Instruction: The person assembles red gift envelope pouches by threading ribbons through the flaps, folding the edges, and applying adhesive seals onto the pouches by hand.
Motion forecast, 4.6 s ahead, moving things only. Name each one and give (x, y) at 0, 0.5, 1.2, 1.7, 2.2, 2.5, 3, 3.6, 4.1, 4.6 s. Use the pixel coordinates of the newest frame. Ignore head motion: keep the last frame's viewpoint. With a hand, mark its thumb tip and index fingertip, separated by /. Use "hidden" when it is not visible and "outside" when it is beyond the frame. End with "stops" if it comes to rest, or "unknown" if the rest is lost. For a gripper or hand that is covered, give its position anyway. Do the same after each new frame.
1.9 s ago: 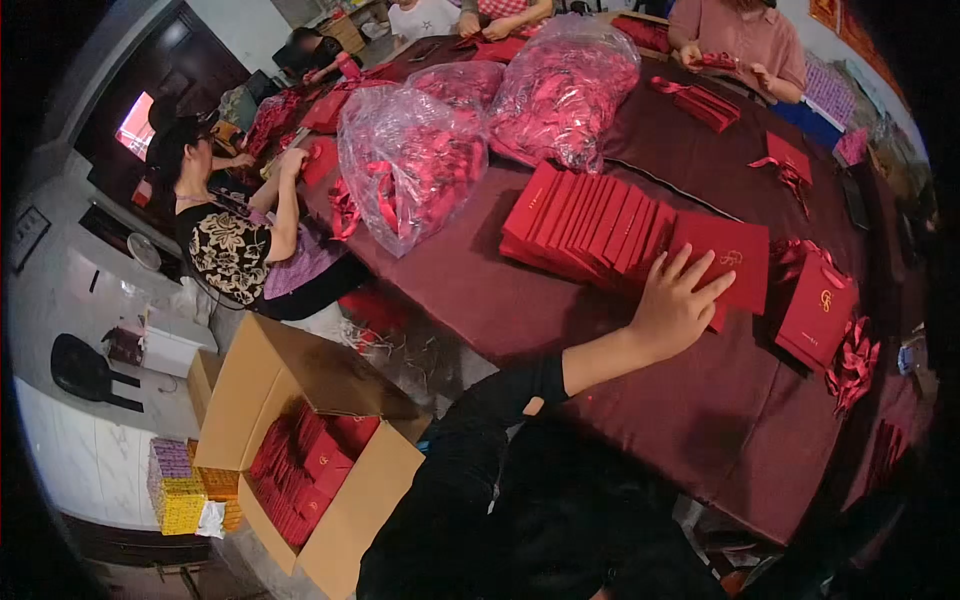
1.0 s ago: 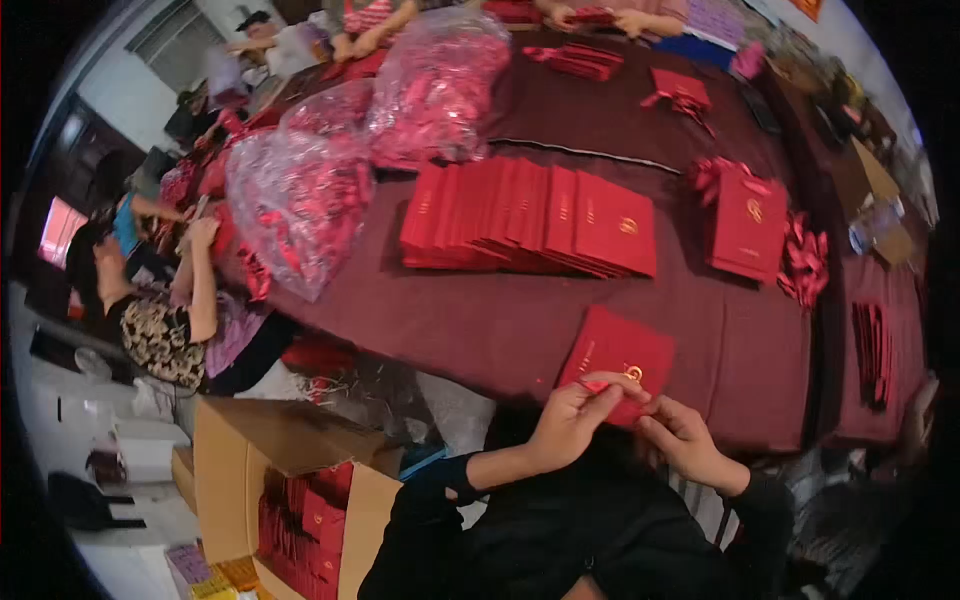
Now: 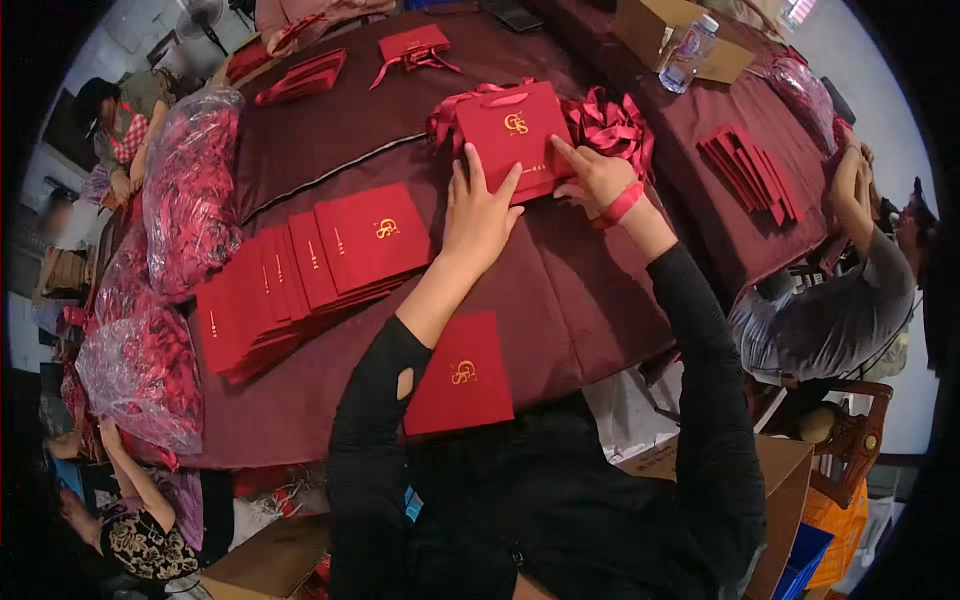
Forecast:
red paper gift bag with gold logo: (459, 375) (459, 375) (440, 350) (469, 370) (456, 381) (460, 388) (451, 401) (447, 400) (457, 411) (457, 418)
red satin ribbon: (618, 207) (625, 220) (648, 338) (580, 333) (506, 327) (471, 348) (449, 365) (443, 365) hidden hidden
left hand: (515, 206)/(517, 164) (531, 373)/(539, 297) (477, 378)/(409, 321) (472, 387)/(398, 342) (456, 367)/(414, 334) (446, 372)/(416, 341) (431, 374)/(426, 364) stops
right hand: (557, 191)/(553, 134) (556, 194)/(546, 153) (628, 303)/(616, 296) (462, 346)/(459, 343) (500, 332)/(493, 319) (463, 351)/(460, 344) (452, 372)/(456, 363) (450, 370)/(453, 364) stops

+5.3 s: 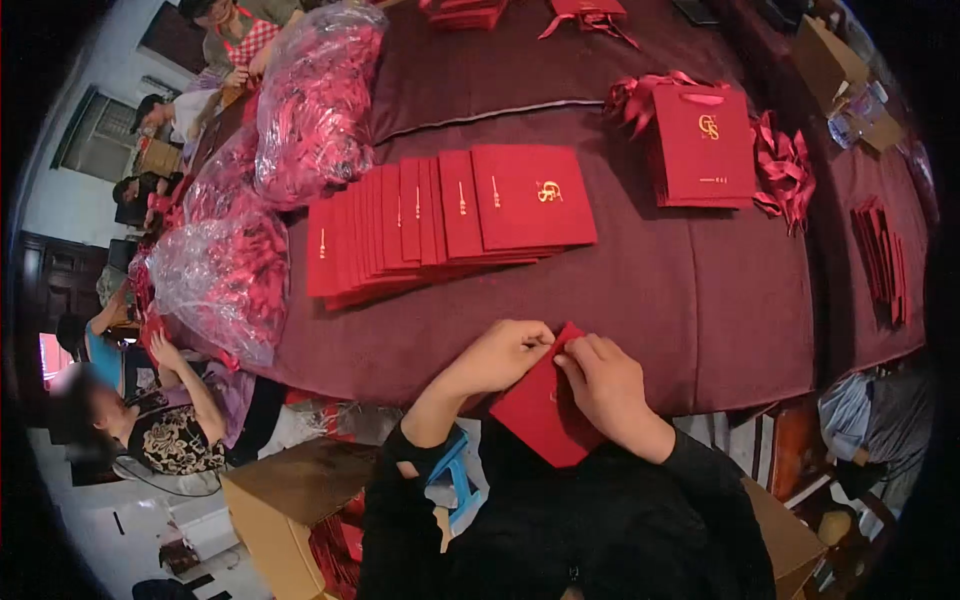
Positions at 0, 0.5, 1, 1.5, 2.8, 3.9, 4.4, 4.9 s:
red paper gift bag with gold logo: (550, 402) (554, 393) (546, 392) (550, 393) (559, 389) (561, 360) (565, 359) (578, 365)
red satin ribbon: (561, 352) (569, 354) (556, 351) (554, 352) (575, 365) (591, 356) (621, 391) (597, 361)
left hand: (545, 345)/(547, 348) (541, 338)/(545, 344) (507, 301)/(511, 306) (468, 295)/(469, 300) (505, 390)/(499, 377) (506, 373)/(497, 363) (501, 370)/(492, 359) (516, 387)/(522, 375)
right hand: (564, 361)/(570, 352) (578, 363)/(587, 361) (566, 373)/(582, 371) (563, 376)/(581, 376) (648, 407)/(659, 368) (617, 396)/(624, 391) (680, 448)/(661, 460) (665, 375)/(626, 374)

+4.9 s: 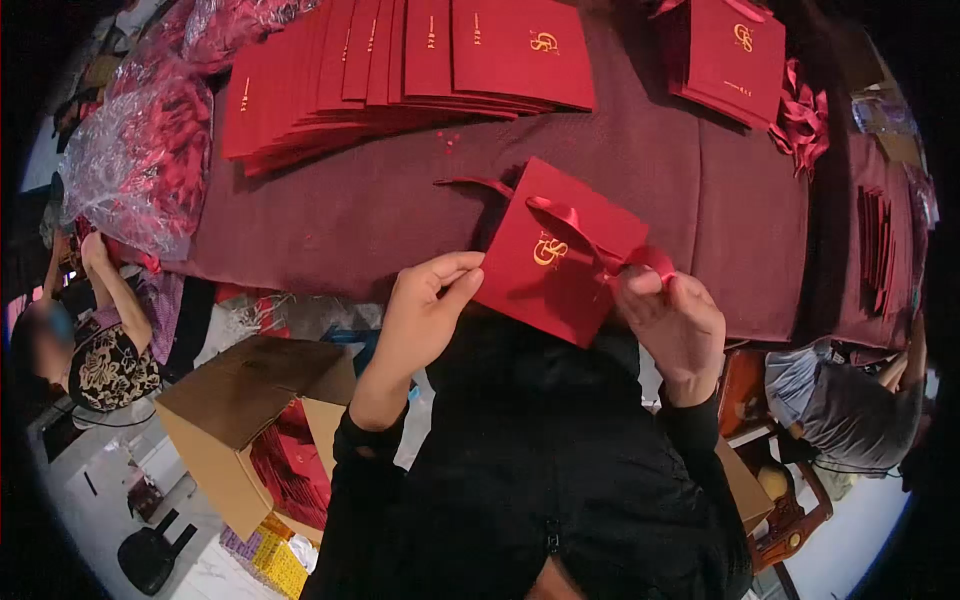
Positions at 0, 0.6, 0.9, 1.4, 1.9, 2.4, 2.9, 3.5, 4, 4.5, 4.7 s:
red paper gift bag with gold logo: (558, 252) (564, 244) (559, 242) (561, 240) (568, 243) (570, 241) (558, 247) (551, 255) (537, 251) (537, 262) (534, 262)
red satin ribbon: (597, 247) (586, 228) (583, 224) (580, 223) (579, 224) (589, 227) (580, 233) (571, 236) (494, 272) (422, 280) (432, 270)
left hand: (477, 271)/(484, 257) (485, 276)/(492, 267) (485, 277)/(490, 268) (486, 282)/(490, 271) (480, 280)/(486, 265) (483, 282)/(490, 269) (471, 282)/(474, 269) (462, 285)/(467, 274) (413, 274)/(410, 268) (346, 272)/(340, 268) (353, 248)/(321, 231)
right hand: (682, 282)/(631, 272) (526, 287)/(531, 278) (523, 285)/(529, 276) (513, 287)/(516, 278) (508, 287)/(525, 279) (506, 300)/(516, 279) (510, 309)/(526, 283) (512, 329)/(513, 287) (520, 329)/(527, 302) (522, 328)/(523, 307) (518, 326)/(516, 303)

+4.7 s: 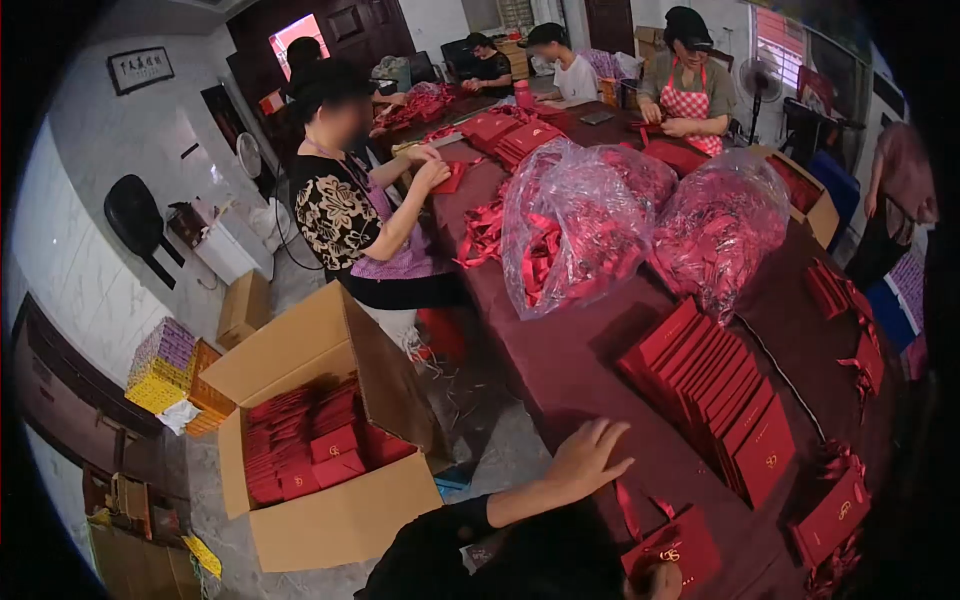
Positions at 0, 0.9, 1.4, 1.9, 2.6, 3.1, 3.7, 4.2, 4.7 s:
red satin ribbon: (629, 514) (631, 524) (624, 511) (629, 521) (630, 509) (680, 532) (682, 513) (684, 501) (675, 498)
left hand: (628, 469)/(625, 443) (653, 487)/(651, 479) (607, 383)/(598, 352) (644, 466)/(644, 472) (551, 477)/(585, 447) (633, 507)/(652, 495) (667, 497)/(673, 493) (669, 476)/(676, 476) (666, 475)/(669, 472)
right hand: (626, 577)/(647, 566) (627, 577)/(647, 567) (626, 580)/(647, 570) (625, 580)/(646, 571) (626, 577)/(646, 568) (626, 579)/(650, 563) (663, 536)/(683, 542) (659, 543)/(686, 525) (656, 546)/(682, 518)

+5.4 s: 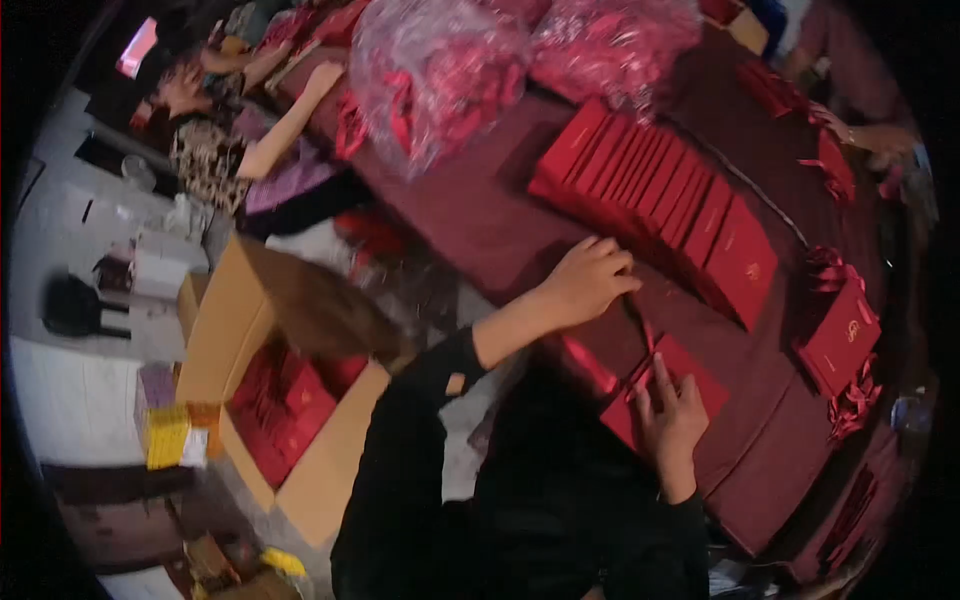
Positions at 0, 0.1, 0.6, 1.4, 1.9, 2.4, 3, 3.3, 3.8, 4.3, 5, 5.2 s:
red paper gift bag with gold logo: (663, 397) (670, 399) (676, 398) (701, 400) (696, 405) (709, 410) (699, 388) (699, 388) (688, 395) (684, 391) (670, 397) (666, 398)
red satin ribbon: (645, 327) (643, 329) (644, 330) (663, 333) (668, 319) (677, 328) (660, 307) (660, 307) (658, 306) (670, 301) (684, 302) (681, 308)
red satin ribbon: hidden hidden hidden hidden hidden (898, 388) (731, 481) (742, 447) (740, 510) (735, 440) (707, 384) (704, 374)
left hand: (619, 298)/(634, 297) (618, 287)/(632, 286) (589, 248)/(599, 237) (643, 433)/(666, 429) (689, 384)/(704, 358) (696, 387)/(702, 377) (726, 467)/(751, 431) (707, 444)/(673, 448) (687, 408)/(694, 367) (677, 399)/(696, 334) (695, 359)/(692, 347) (691, 357)/(687, 354)
right hand: (639, 390)/(661, 355) (640, 389)/(662, 355) (639, 390)/(662, 355) (675, 453)/(694, 426) (838, 430)/(845, 425) (905, 401)/(900, 396) (745, 462)/(756, 442) (770, 420)/(781, 404) (828, 489)/(840, 479) (739, 443)/(746, 428) (711, 387)/(710, 383) (708, 385)/(709, 382)

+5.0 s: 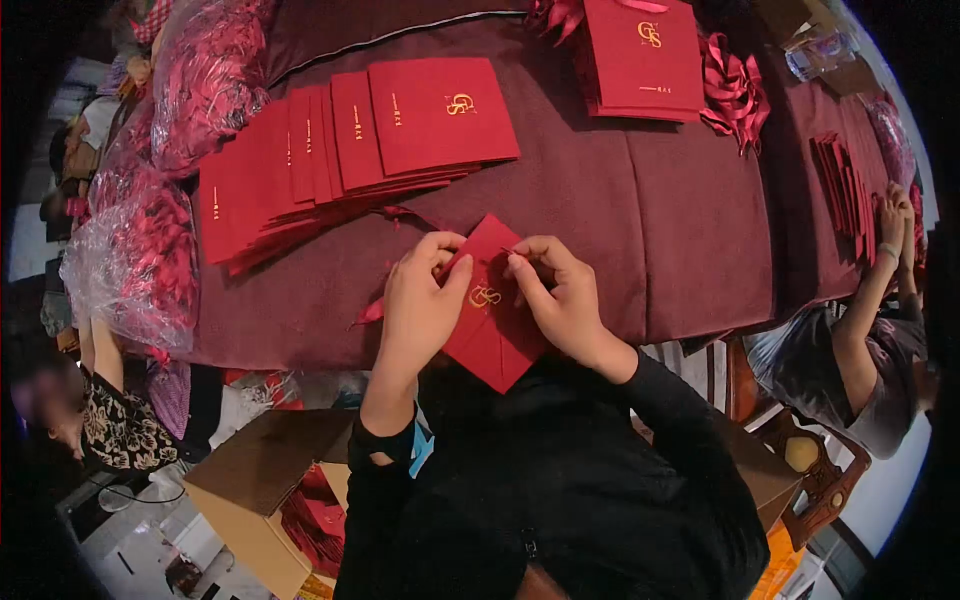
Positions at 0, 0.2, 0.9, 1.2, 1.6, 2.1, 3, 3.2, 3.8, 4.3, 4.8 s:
red paper gift bag with gold logo: (489, 304) (487, 308) (485, 316) (492, 330) (488, 329) (475, 330) (477, 333) (486, 331) (484, 331) (481, 330) (475, 328)
red satin ribbon: (408, 219) (414, 224) (415, 225) (423, 229) (412, 230) (415, 230) (439, 218) stops
red satin ribbon: (507, 261) (491, 258) (480, 260) (480, 258) hidden hidden hidden (474, 286) (474, 288) (472, 288) (471, 279)
left hand: (466, 257)/(456, 246) (462, 257)/(464, 253) (462, 264)/(464, 253) (463, 266)/(461, 253) (456, 265)/(458, 253) (457, 263)/(465, 261) (448, 271)/(452, 269) (443, 276)/(449, 269) (447, 277)/(453, 272) (443, 274)/(451, 269) (432, 265)/(441, 259)
right hand: (513, 261)/(513, 255) (505, 265)/(508, 256) (486, 266)/(500, 268) (481, 269)/(494, 269) (474, 271)/(492, 275) (470, 294)/(477, 277) (477, 299)/(489, 287) (474, 294)/(481, 286) (476, 304)/(488, 295) (477, 303)/(487, 293) (482, 288)/(487, 280)

